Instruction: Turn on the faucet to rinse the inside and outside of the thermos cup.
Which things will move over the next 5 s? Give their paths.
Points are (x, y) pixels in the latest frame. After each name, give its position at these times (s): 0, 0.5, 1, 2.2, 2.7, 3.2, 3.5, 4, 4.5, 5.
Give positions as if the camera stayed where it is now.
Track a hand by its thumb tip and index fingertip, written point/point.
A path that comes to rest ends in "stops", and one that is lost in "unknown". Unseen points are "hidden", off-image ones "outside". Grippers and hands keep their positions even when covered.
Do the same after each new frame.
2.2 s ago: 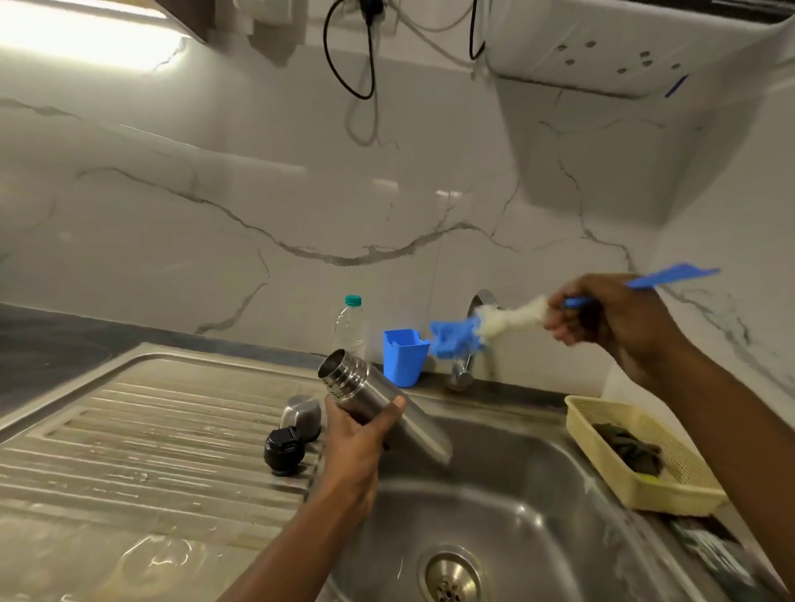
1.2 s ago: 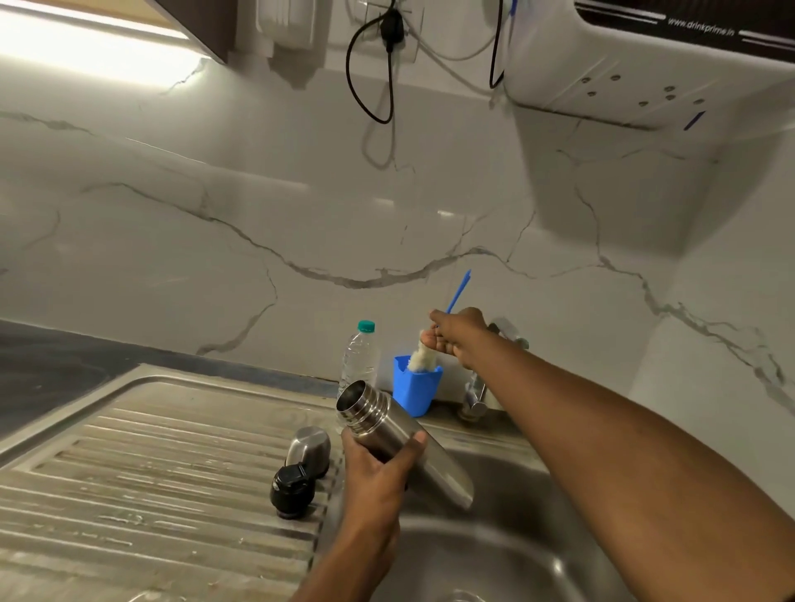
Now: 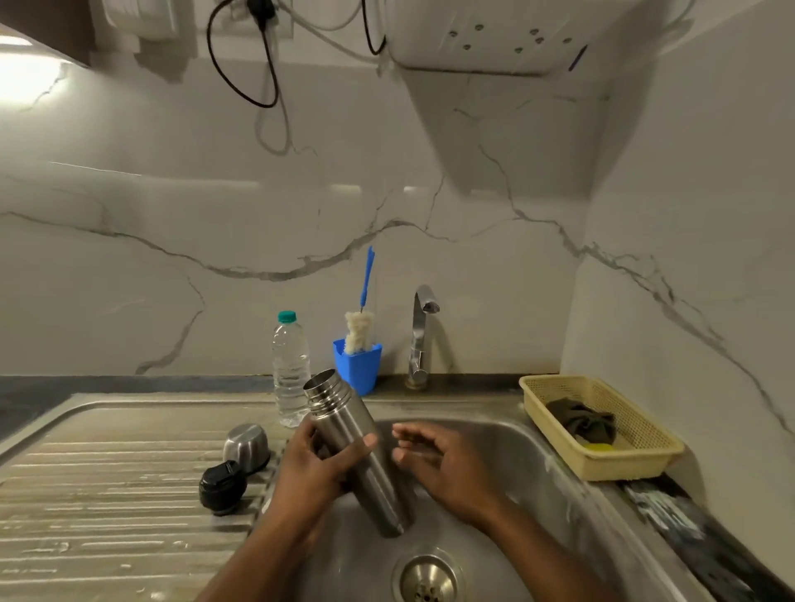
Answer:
stainless steel thermos: (359, 453) (448, 420) (444, 431) (417, 460) (415, 469) (414, 464) (414, 459) (416, 413) (414, 415) (399, 396)
chrome faucet handle: (417, 369) (417, 369) (418, 365) (434, 368) stops
left hand: (374, 447)/(349, 416) (421, 371)/(413, 368) (420, 357)/(422, 365) (431, 373)/(426, 392) (426, 374)/(419, 394) (433, 376)/(423, 395) (431, 364)/(431, 386) (427, 354)/(408, 355) (432, 383)/(402, 369) (408, 370)/(359, 354)
right hand: (395, 454)/(393, 424) (422, 428)/(450, 408) (420, 435)/(449, 420) (403, 444)/(412, 434) (401, 447)/(414, 442) (403, 439)/(410, 431) (407, 431)/(405, 440) (408, 438)/(416, 431) (429, 414)/(418, 412) (444, 426)/(440, 418)

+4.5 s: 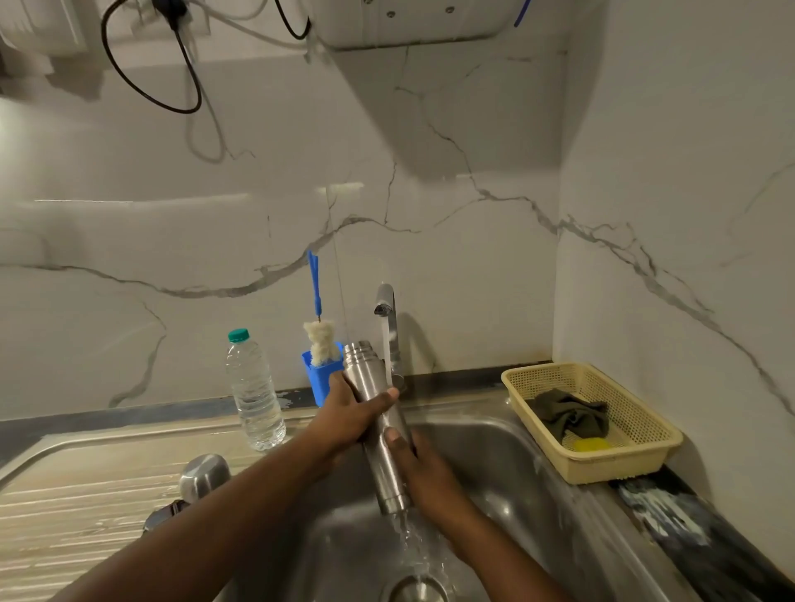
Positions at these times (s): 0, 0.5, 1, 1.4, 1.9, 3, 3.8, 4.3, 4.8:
stainless steel thermos: (379, 428) (362, 409) (361, 417) (364, 419) (394, 450) (412, 420) (440, 414) (444, 410) (403, 451)
left hand: (395, 391)/(365, 379) (365, 381)/(312, 369) (367, 389)/(311, 379) (376, 391)/(322, 365) (399, 390)/(385, 388) (405, 489)/(393, 435) (387, 441)/(396, 447) (389, 430)/(399, 445) (385, 420)/(397, 441)
right hand: (391, 426)/(385, 424) (416, 435)/(413, 426) (409, 437)/(407, 424) (411, 442)/(396, 459) (371, 465)/(392, 439) (385, 440)/(408, 422) (419, 418)/(452, 405) (423, 414)/(456, 396) (387, 448)/(414, 420)

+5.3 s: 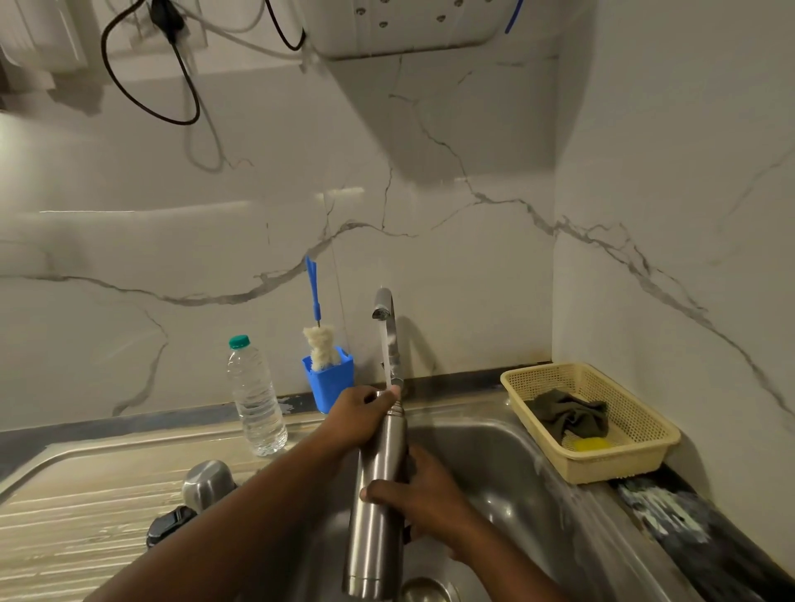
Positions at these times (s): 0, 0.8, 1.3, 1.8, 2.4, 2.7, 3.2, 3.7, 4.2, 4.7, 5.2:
stainless steel thermos: (379, 492) (376, 497) (380, 497) (387, 506) (399, 518) (405, 494) (403, 518) (396, 475) (431, 462) (431, 458) (427, 483)
left hand: (395, 383)/(390, 410) (397, 401)/(390, 422) (389, 391)/(392, 417) (367, 426)/(372, 431) (322, 465)/(331, 466) (316, 461)/(327, 464) (297, 457)/(304, 455) (277, 461)/(276, 453) (278, 466)/(279, 458) (291, 467)/(291, 460) (369, 442)/(385, 449)
right hand: (361, 500)/(381, 461) (363, 495)/(377, 470) (366, 498)/(381, 466) (366, 504)/(387, 458) (376, 512)/(397, 462) (383, 503)/(402, 460) (375, 528)/(393, 465) (397, 510)/(384, 430) (418, 492)/(384, 437) (415, 485)/(392, 417) (395, 497)/(416, 432)

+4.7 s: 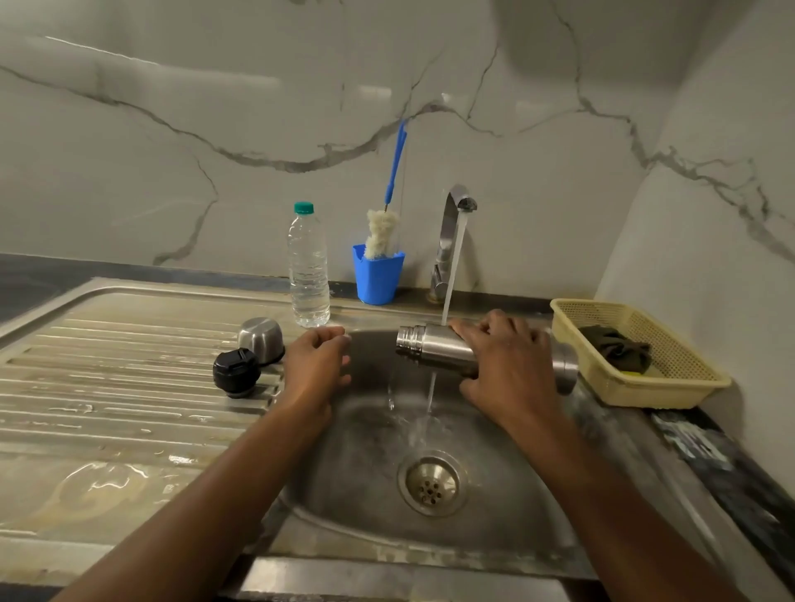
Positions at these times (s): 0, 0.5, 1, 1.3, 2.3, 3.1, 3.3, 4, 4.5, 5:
stainless steel thermos: (484, 355) (472, 378) (459, 352) (422, 338) (443, 373) (463, 389) (460, 390) (461, 392) (445, 385) (484, 360)
left hand: (345, 338)/(346, 332) (423, 331)/(436, 340) (452, 307)/(437, 316) (389, 290)/(363, 302) (427, 303)/(412, 310) (425, 319)/(433, 325) (400, 318)/(409, 321) (364, 316)/(372, 319) (357, 309)/(362, 310) (396, 290)/(396, 284)
right hand: (463, 376)/(452, 312) (441, 382)/(466, 332) (443, 369)/(463, 322) (469, 342)/(468, 343) (449, 347)/(443, 357) (439, 377)/(461, 341) (439, 378)/(462, 338) (437, 379)/(459, 339) (438, 408)/(431, 343) (455, 385)/(435, 338)

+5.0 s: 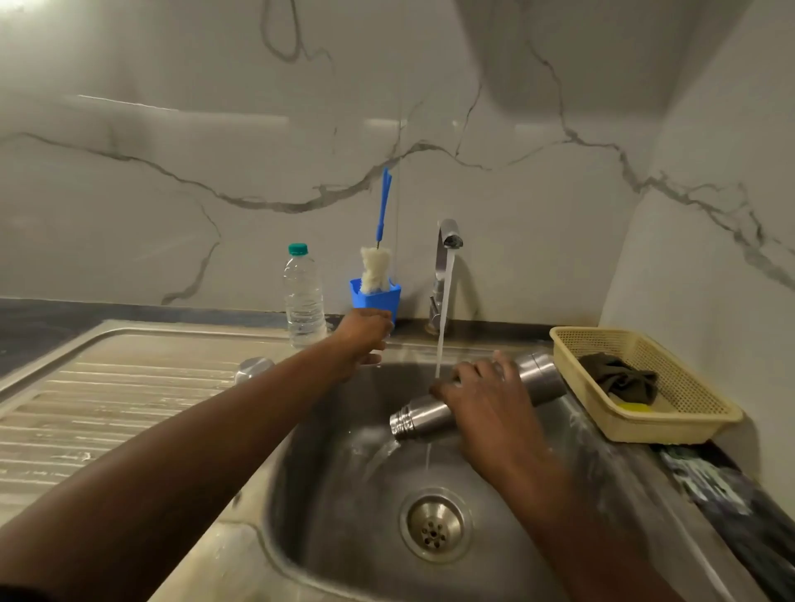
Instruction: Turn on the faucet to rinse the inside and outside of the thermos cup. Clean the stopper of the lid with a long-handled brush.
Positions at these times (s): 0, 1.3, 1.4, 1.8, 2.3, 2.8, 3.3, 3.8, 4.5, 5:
stainless steel thermos: (478, 396) (466, 369) (451, 360) (377, 328) (157, 276) (110, 341) (116, 350) stops
black lid stopper: (229, 412) (229, 412) (229, 412) (229, 412) (229, 412) (229, 412) (229, 412) (229, 412) (237, 401) (360, 389)
left hand: (390, 325)/(391, 319) (437, 423)/(437, 390) (437, 418)/(426, 387) (386, 390)/(370, 361) (199, 350)/(179, 319) (156, 403)/(132, 374) (162, 407)/(137, 380) (156, 416)/(49, 369) (261, 419)/(236, 383) (385, 404)/(364, 367)
right hand: (451, 423)/(428, 374) (443, 416)/(439, 353) (452, 397)/(445, 335) (441, 385)/(437, 341) (410, 428)/(397, 399) (405, 435)/(390, 404) (403, 433)/(391, 396) (401, 433)/(388, 400) (399, 433)/(388, 403) (421, 406)/(417, 372)

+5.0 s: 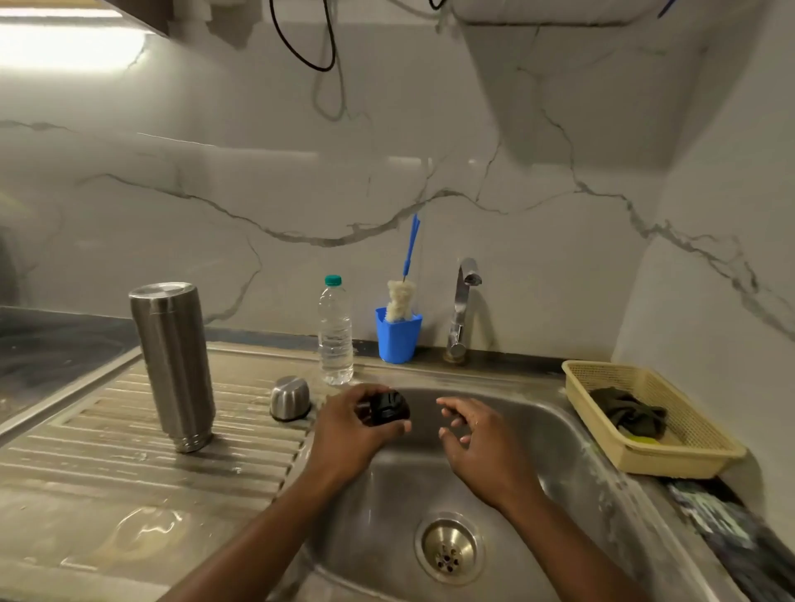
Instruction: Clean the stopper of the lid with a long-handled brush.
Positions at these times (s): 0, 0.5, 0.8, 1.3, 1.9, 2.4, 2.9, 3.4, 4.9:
blue and white long-handled brush: (402, 283) (402, 283) (397, 281) (410, 249) (418, 248) (488, 324) (506, 395) (503, 396) (514, 395)
black lid stopper: (386, 408) (383, 402) (382, 401) (381, 400) (380, 399) (379, 394) (374, 385) (380, 384) (388, 374)
left hand: (409, 423)/(390, 388) (400, 419)/(378, 381) (401, 416)/(376, 378) (400, 414)/(376, 380) (399, 417)/(378, 379) (398, 412)/(377, 376) (404, 399)/(387, 366) (406, 398)/(390, 366) (397, 387)/(391, 363)
right hand: (441, 427)/(437, 395) (390, 294)/(409, 278) (396, 256)/(414, 264) (420, 221)/(423, 242) (431, 225)/(432, 243) (531, 316)/(516, 317) (546, 397)/(527, 397) (548, 401)/(528, 403) (552, 403)/(529, 402)

